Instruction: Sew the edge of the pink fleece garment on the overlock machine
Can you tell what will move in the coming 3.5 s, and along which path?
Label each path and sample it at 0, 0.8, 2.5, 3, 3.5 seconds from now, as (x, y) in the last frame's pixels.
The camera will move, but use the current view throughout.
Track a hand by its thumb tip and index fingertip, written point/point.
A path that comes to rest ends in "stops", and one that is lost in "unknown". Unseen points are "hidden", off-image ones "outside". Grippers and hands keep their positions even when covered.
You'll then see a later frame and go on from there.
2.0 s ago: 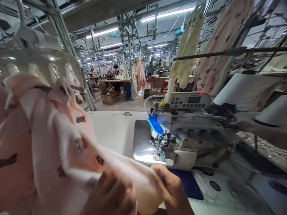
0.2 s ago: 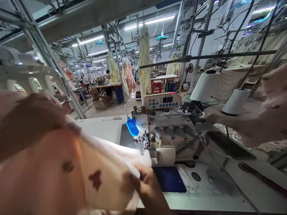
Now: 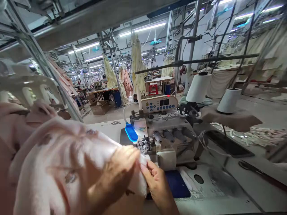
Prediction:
pink fleece garment with bear print: (67, 164) (86, 155) hidden hidden (90, 161)
left hand: (130, 154)/(136, 148) (134, 152)/(131, 159) unknown
right hand: (139, 162)/(138, 168) (146, 167)/(148, 171) unknown

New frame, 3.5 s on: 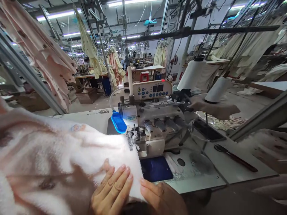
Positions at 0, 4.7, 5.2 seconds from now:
pink fleece garment with bear print: (63, 161) (55, 18) (55, 18)

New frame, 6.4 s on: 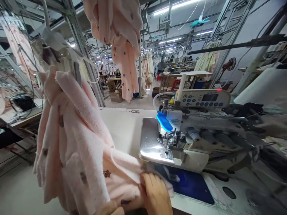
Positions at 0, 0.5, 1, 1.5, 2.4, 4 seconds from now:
pink fleece garment with bear print: (85, 152) (90, 143) (107, 138) (110, 140) (119, 145) (119, 149)
right hand: (144, 182)/(140, 180) (174, 148)/(175, 148) (180, 172)/(171, 178) (176, 167)/(168, 164) (178, 189)/(177, 172) (190, 199)/(183, 198)

